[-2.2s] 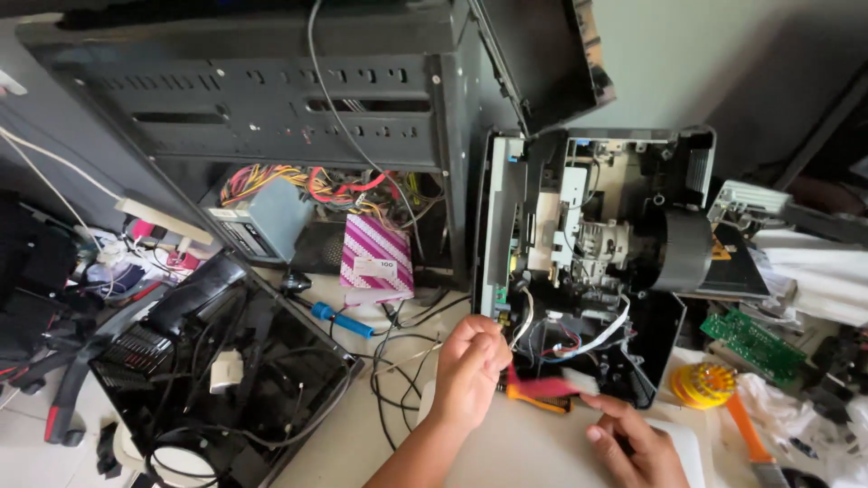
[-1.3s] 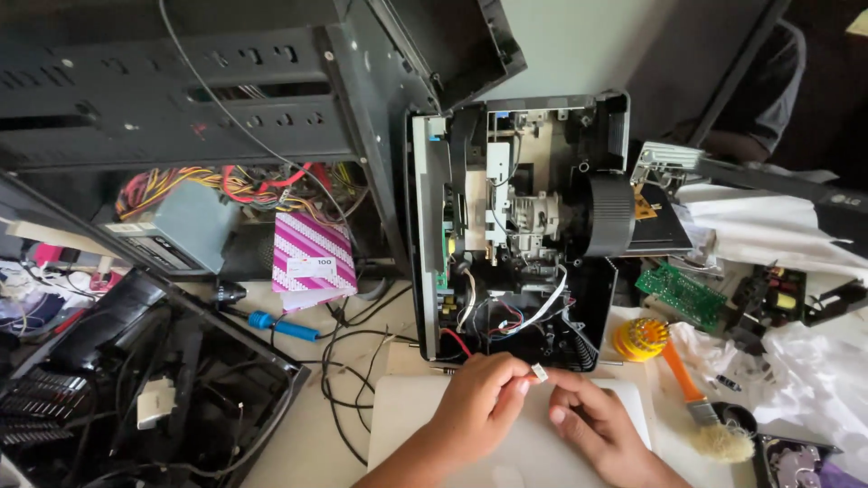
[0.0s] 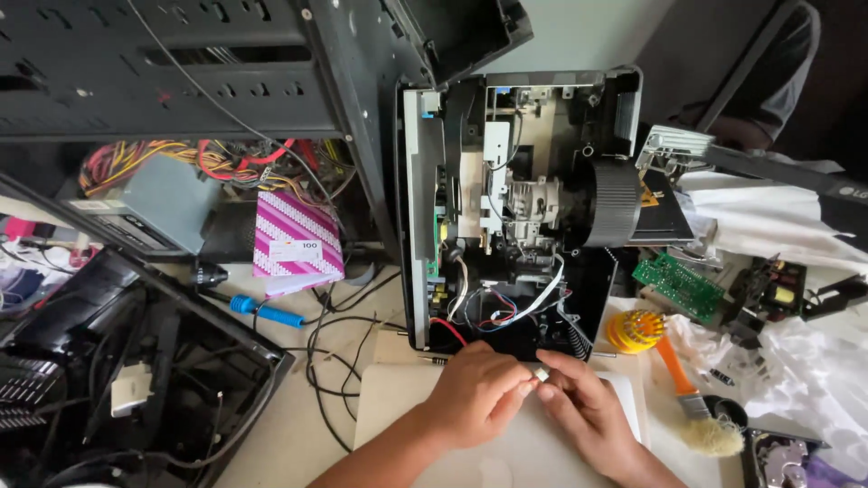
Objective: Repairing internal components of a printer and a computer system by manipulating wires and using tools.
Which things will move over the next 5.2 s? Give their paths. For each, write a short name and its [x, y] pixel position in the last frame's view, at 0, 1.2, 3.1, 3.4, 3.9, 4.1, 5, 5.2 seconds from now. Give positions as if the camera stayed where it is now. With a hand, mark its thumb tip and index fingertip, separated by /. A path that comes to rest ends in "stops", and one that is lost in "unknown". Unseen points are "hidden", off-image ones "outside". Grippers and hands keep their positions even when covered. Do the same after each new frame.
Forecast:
red cable with white connector: [461, 340] [510, 385] [476, 372] [479, 366] [463, 339] [461, 337] [472, 335] [469, 339]
right hand: [547, 393]/[541, 353] [538, 396]/[530, 373] [542, 381]/[530, 363] [548, 381]/[538, 360] [555, 385]/[546, 365] [555, 386]/[543, 367] [552, 403]/[541, 384] [553, 392]/[546, 380]

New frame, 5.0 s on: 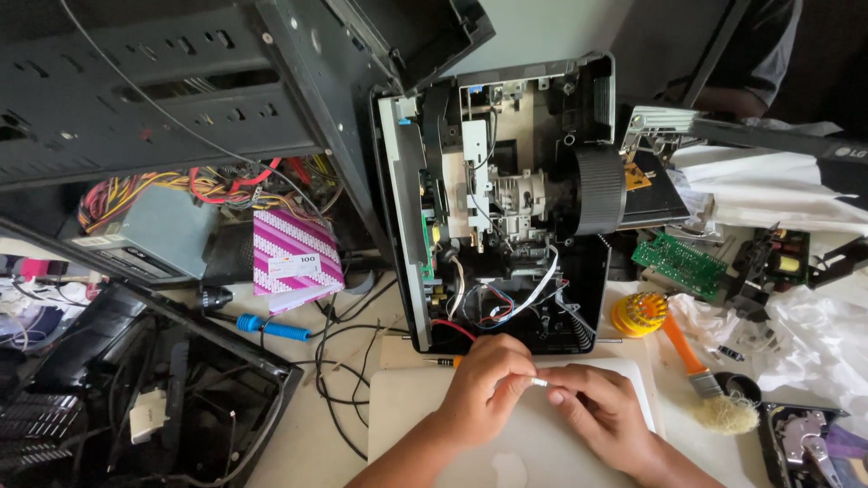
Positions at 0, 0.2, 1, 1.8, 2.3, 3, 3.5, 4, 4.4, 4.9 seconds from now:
red cable with white connector: [468, 335] [466, 338] [459, 347] [461, 346] [462, 345] [461, 344] [461, 340] [436, 331] [389, 333] [493, 367]
left hand: [531, 371]/[530, 378] [534, 373]/[528, 378] [528, 368]/[523, 385] [529, 368]/[524, 387] [532, 367]/[526, 383] [532, 369]/[528, 382] [536, 369]/[532, 377] [415, 337]/[418, 340] [347, 305]/[356, 302] [515, 364]/[500, 352]
right hand: [554, 395]/[542, 377] [555, 384]/[547, 372] [554, 378]/[547, 373] [555, 378]/[547, 371] [557, 377]/[549, 370] [552, 377]/[549, 378] [555, 376]/[550, 375] [576, 357]/[560, 366] [548, 377]/[547, 374] [545, 381]/[542, 373]

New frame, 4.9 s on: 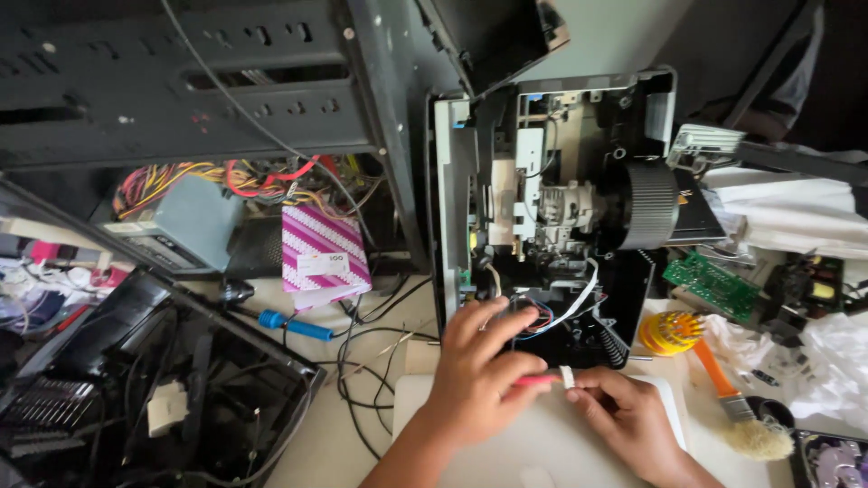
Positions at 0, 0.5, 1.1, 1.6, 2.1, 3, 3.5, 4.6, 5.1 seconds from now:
red cable with white connector: [532, 380] [559, 382] [527, 369] stops
white flat ribbon cable: [580, 298] [580, 298] [587, 298] [587, 302] [594, 323] [621, 272] [615, 303] [636, 293] [640, 279]
left hand: [553, 378]/[538, 364] [577, 384]/[558, 338] [594, 397]/[576, 346] [590, 400]/[576, 343] [597, 428]/[590, 396] [591, 434]/[586, 393] [571, 374]/[567, 329] [656, 365]/[654, 355] [651, 362]/[654, 343]
right hand: [573, 396]/[570, 388] [573, 388]/[564, 381] [577, 387]/[571, 386] [573, 390]/[570, 391] [586, 393]/[605, 338] [627, 379]/[630, 334] [626, 377]/[624, 380] [648, 399]/[644, 399] [649, 398]/[644, 393]

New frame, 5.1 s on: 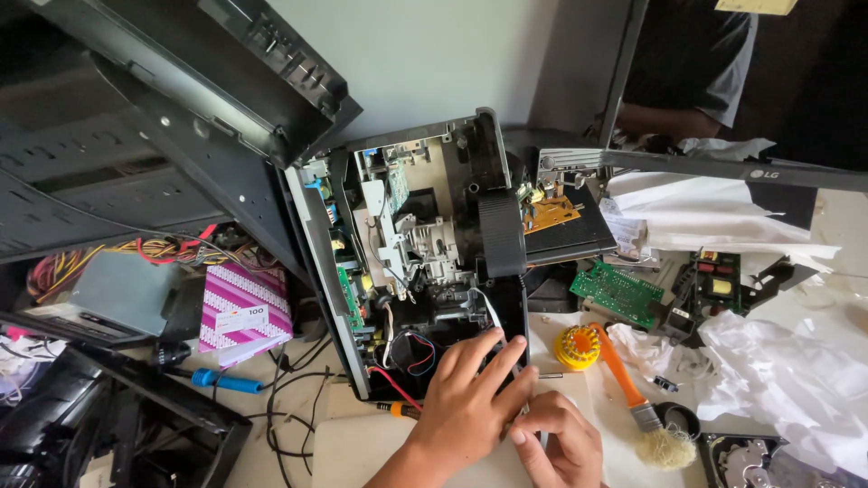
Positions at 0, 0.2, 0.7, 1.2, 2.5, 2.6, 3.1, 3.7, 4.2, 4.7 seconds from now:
orange and black screwdriver: [397, 408] [397, 408] [397, 408] [397, 408] [432, 440] [427, 447] [451, 463] [460, 477] [457, 476] [446, 477]
white flat ribbon cable: [492, 313] [490, 317] [514, 323] [457, 340] stops
thin red and blue wires: [422, 355] [422, 355] [422, 355] [422, 355] [422, 355] [422, 355] [422, 355] [404, 360] [421, 350] [394, 363]
left hand: [522, 391]/[527, 370] [517, 387]/[525, 373] [423, 386]/[424, 372] [317, 389]/[335, 406] [353, 388]/[364, 376] [348, 386]/[359, 370] [405, 350]/[382, 352] [374, 348]/[379, 350] [423, 374]/[411, 366] [403, 385]/[407, 390]
right hand: [515, 429]/[516, 424] [517, 423]/[517, 425] [672, 374]/[679, 375] [473, 473]/[470, 443] [542, 416]/[531, 396] [538, 423]/[530, 399] [550, 422]/[539, 396] stops

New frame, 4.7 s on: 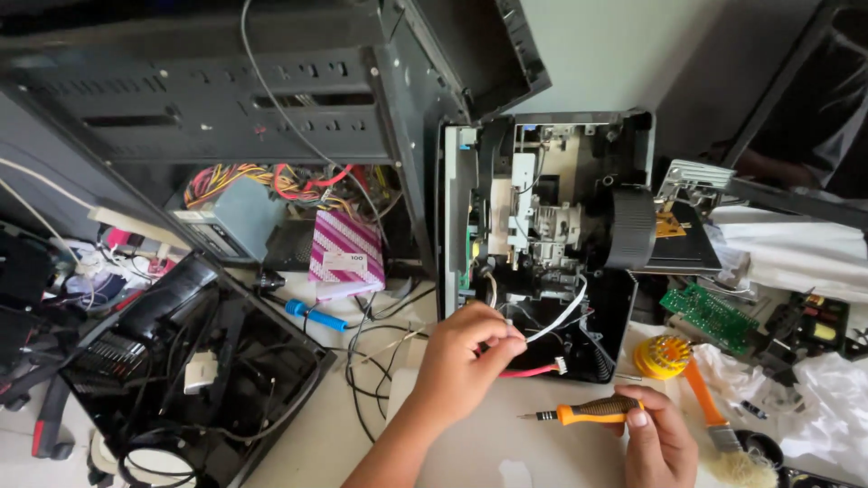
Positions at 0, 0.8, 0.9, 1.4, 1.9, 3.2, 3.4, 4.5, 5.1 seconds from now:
orange and black screwdriver: [586, 412] [591, 413] [588, 412] [589, 413] [592, 413] [605, 415] [606, 415] [609, 423] [612, 423]
thin red and blue wires: [510, 320] [507, 322] [499, 327] [494, 330] [487, 332] [473, 325] [473, 325] hidden hidden
left hand: [520, 339]/[522, 345] [511, 346]/[493, 361] [508, 347]/[495, 365] [485, 335]/[496, 325] [477, 328]/[486, 302] [450, 307]/[442, 304] [460, 319]/[454, 315] [513, 355]/[506, 352] [488, 348]/[495, 350]
right hand: [637, 410]/[621, 389] [643, 410]/[626, 388] [639, 410]/[622, 389] [640, 410]/[624, 389] [641, 408]/[625, 388] [653, 405]/[635, 392] [653, 407]/[638, 392] [659, 414]/[642, 398] unknown

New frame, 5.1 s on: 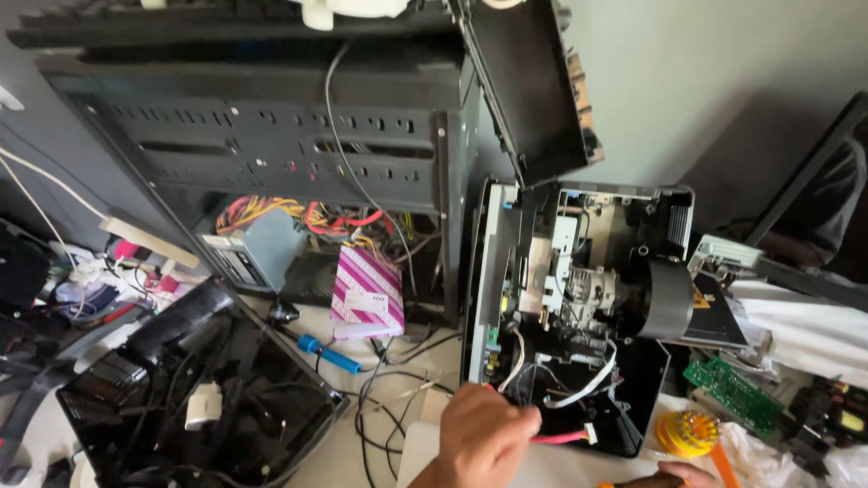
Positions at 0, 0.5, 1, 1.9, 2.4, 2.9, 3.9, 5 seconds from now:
red cable with white connector: [551, 439] [572, 439] [566, 439] [511, 394] [478, 372] [467, 375] stops
orange and black screwdriver: outside outside outside [708, 332] [648, 341] [602, 355] [588, 351] [571, 349]
left hand: [525, 411]/[535, 415] [550, 429]/[558, 417] [572, 451]/[572, 429] [512, 394]/[516, 387] [482, 377]/[472, 334] [501, 375]/[467, 326] [501, 379]/[461, 327] [502, 374]/[471, 326]

